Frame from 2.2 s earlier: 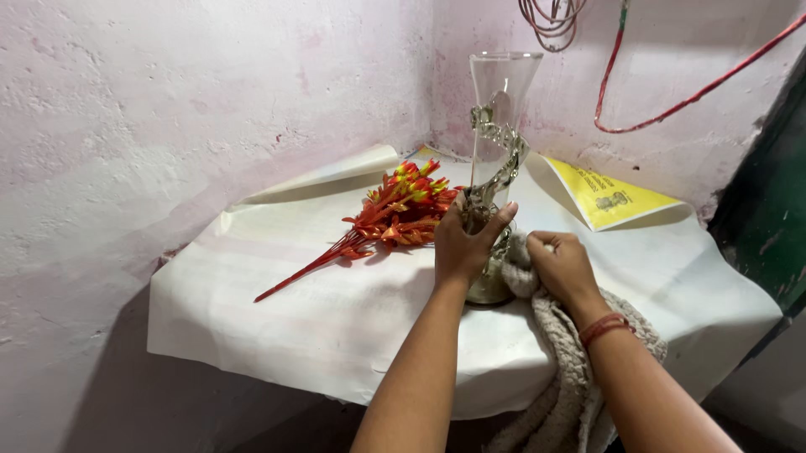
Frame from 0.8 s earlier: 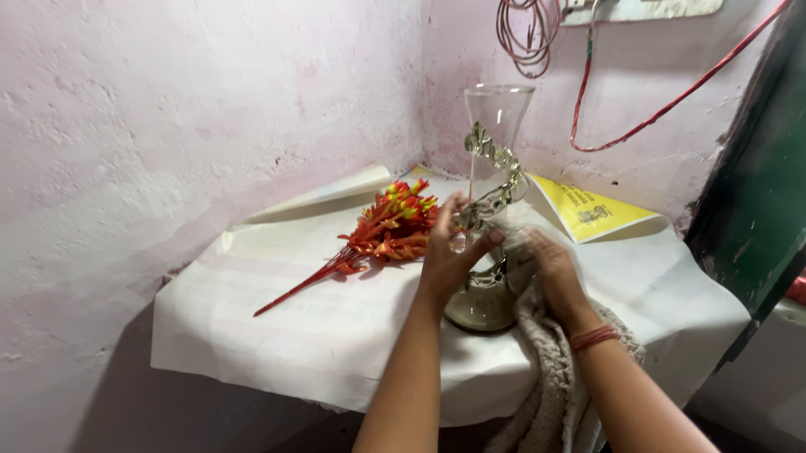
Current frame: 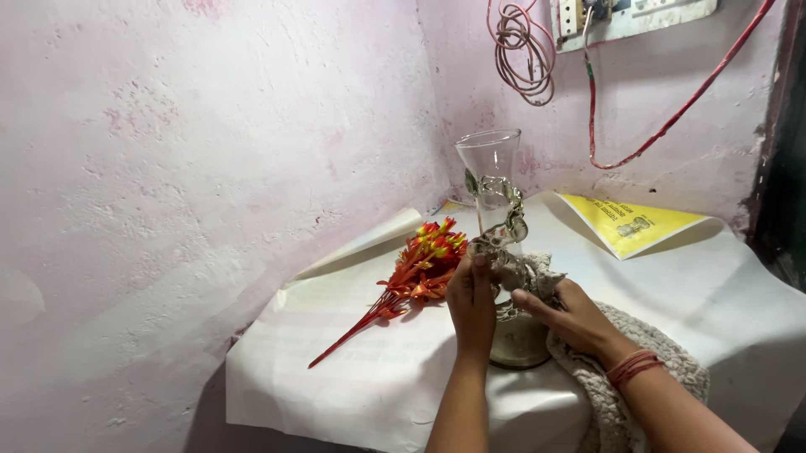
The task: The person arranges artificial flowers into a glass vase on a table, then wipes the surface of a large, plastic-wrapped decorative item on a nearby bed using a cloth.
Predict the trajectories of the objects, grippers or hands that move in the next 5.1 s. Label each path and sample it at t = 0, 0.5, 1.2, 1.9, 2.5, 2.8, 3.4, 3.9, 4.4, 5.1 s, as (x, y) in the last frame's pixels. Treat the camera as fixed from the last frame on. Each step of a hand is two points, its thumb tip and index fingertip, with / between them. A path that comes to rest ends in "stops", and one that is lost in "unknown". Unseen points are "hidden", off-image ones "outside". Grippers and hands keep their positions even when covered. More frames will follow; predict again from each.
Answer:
clear glass vase with spiral decoration: (501, 239) (510, 243) (506, 272) (533, 253) stops
beige fluffy cloth: (592, 359) (575, 312) (559, 248) (603, 268) (643, 361) (645, 374) (644, 367) (648, 372) stops
orange and yellow artificial bouquet: (417, 271) (417, 271) (417, 271) (417, 271) (354, 194) (367, 265) (371, 242) (403, 278) (429, 292) (430, 285)
red artificial rose: hidden hidden hidden hidden (389, 254) (323, 321) (317, 313) (312, 306) (312, 319) (312, 319)
left hand: (479, 257)/(492, 276) (551, 280)/(455, 235) (516, 156)/(493, 155) (524, 201)/(520, 178) (321, 274)/(315, 243) (314, 305)/(319, 289) (320, 302)/(326, 276) (336, 314)/(352, 282) (370, 309)/(377, 312) (394, 313)/(382, 338)
right hand: (517, 299)/(526, 314) (575, 247)/(569, 254) (472, 140)/(485, 144) (581, 168)/(587, 151) (587, 299)/(593, 290) (589, 304)/(594, 294) (584, 300)/(591, 292) (586, 298)/(594, 293) (589, 299)/(595, 293) (593, 299)/(597, 294)

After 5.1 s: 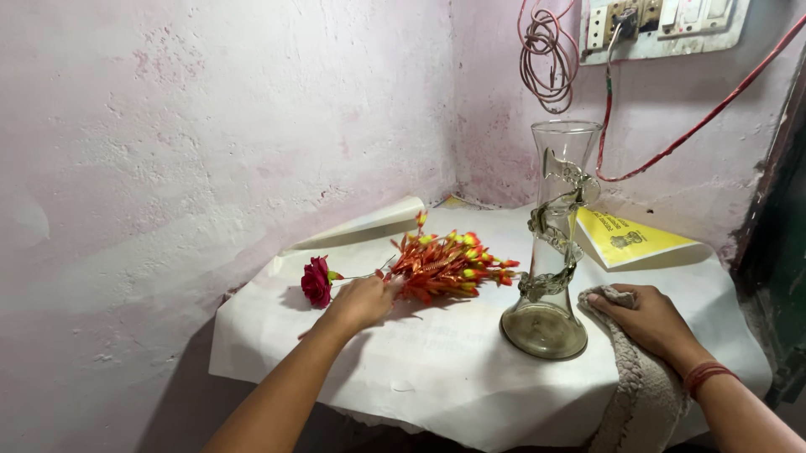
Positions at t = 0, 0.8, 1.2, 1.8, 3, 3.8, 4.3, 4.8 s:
beige fluffy cloth: (640, 375) (642, 373) (648, 373) (645, 378) outside (548, 401) (514, 418) (510, 443)
orange and yellow artificial bouquet: (435, 266) (437, 260) (428, 215) (442, 298) (410, 349) (422, 331) (415, 352) (418, 347)
left hand: (397, 287)/(381, 311) (375, 284)/(400, 263) (379, 275)/(392, 265) (376, 331)/(385, 292) outside/(523, 451) (413, 295)/(394, 266) (432, 342)/(433, 319) (430, 344)/(431, 313)
right hand: (593, 298)/(596, 296) (595, 294)/(597, 293) (598, 296)/(600, 295) (600, 296)/(604, 290) outside/(614, 431) (540, 318)/(531, 280) (482, 359)/(470, 330) (467, 368)/(454, 343)

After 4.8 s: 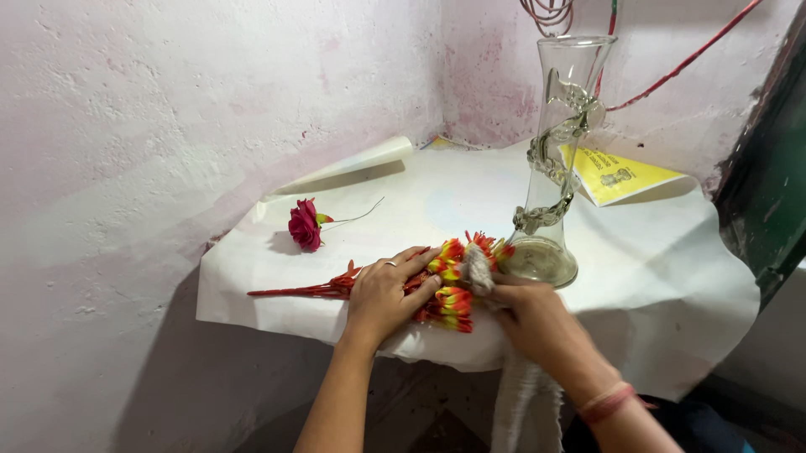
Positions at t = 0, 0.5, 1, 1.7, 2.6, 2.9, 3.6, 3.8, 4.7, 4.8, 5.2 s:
beige fluffy cloth: (523, 371) (540, 371) (545, 362) (519, 359) (524, 312) (476, 353) (532, 301) (485, 352) (498, 355) (500, 354) (502, 339)
orange and yellow artificial bouquet: (424, 287) (427, 288) (431, 288) (440, 295) (446, 286) (446, 264) (437, 283) (435, 285) (437, 282) stops
left hand: (438, 283)/(437, 253) (439, 283)/(440, 252) (438, 292)/(442, 266) (442, 271)/(436, 259) (433, 261)/(439, 248) (430, 262)/(433, 250) (425, 258)/(431, 251) (423, 257)/(423, 254) (426, 249)/(425, 255) stops
right hand: (478, 303)/(465, 280) (522, 298)/(501, 277) (539, 287)/(513, 270) (507, 299)/(485, 283) (544, 325)/(519, 300) (493, 322)/(468, 303) (551, 300)/(523, 265) (491, 314)/(470, 287) (481, 261)/(466, 239) (482, 262)/(467, 239) (490, 255)/(476, 237)

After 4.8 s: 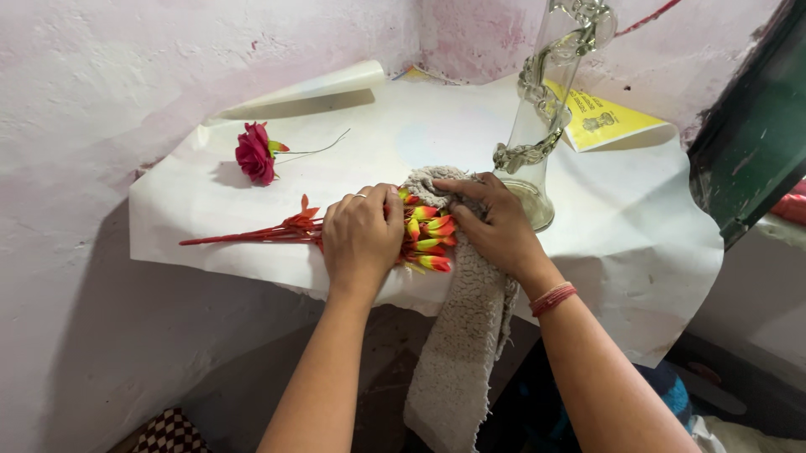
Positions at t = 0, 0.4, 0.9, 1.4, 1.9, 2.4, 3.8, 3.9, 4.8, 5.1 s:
beige fluffy cloth: (469, 312) (473, 297) (509, 292) (451, 312) (482, 308) (472, 308) (410, 328) (430, 343) (525, 312) (564, 296)
orange and yellow artificial bouquet: (403, 230) (407, 229) (401, 235) (370, 242) (372, 237) (368, 233) (370, 225) (367, 234) (374, 237) (365, 223)
left hand: (391, 191)/(388, 196) (392, 188)/(390, 194) (382, 203)/(384, 202) (361, 206)/(371, 202) (358, 204)/(366, 203) (353, 202)/(365, 203) (351, 205)/(363, 205) (350, 205)/(362, 203) (353, 207)/(365, 205) (345, 186)/(355, 163)
right hand: (455, 210)/(439, 182) (465, 201)/(450, 179) (539, 225)/(538, 188) (443, 228)/(421, 195) (470, 228)/(458, 227) (456, 222)/(442, 215) (393, 284)/(379, 258) (422, 283)/(409, 258) (583, 227)/(572, 215) (584, 179)/(591, 177)

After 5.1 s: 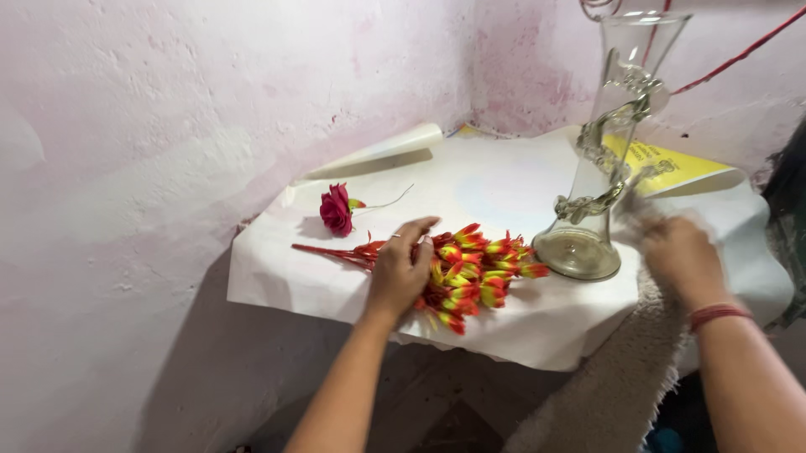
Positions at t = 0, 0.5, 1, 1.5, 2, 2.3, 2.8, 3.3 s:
orange and yellow artificial bouquet: (443, 271) (417, 248) (388, 190) (391, 176) (405, 191) (417, 233) (424, 218) (420, 212)
left hand: (427, 239)/(435, 219) (352, 256)/(364, 242) (347, 236)/(350, 229) (356, 235)/(358, 239) (364, 233)/(366, 234) (368, 246)/(374, 243) (380, 242)/(385, 234) (368, 245)/(371, 243)
right hand: (647, 230)/(655, 229) (643, 241)/(630, 232) stops

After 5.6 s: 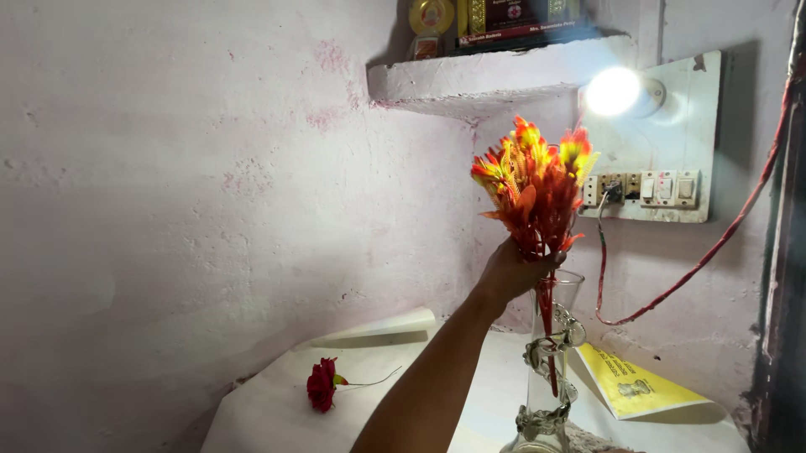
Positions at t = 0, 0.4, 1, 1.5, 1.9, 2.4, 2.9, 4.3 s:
beige fluffy cloth: hidden (592, 451) outside outside outside outside outside outside
orange and yellow artificial bouquet: (538, 201) (559, 238) (564, 231) stops
red artificial rose: (322, 384) (322, 384) (316, 411) (311, 432) (390, 448) outside outside outside
left hand: (558, 254)/(548, 243) (531, 278)/(533, 276) (353, 395)/(356, 364) (321, 388)/(316, 385) (377, 421)/(399, 417) (412, 430)/(435, 425) (401, 452)/(414, 449) outside

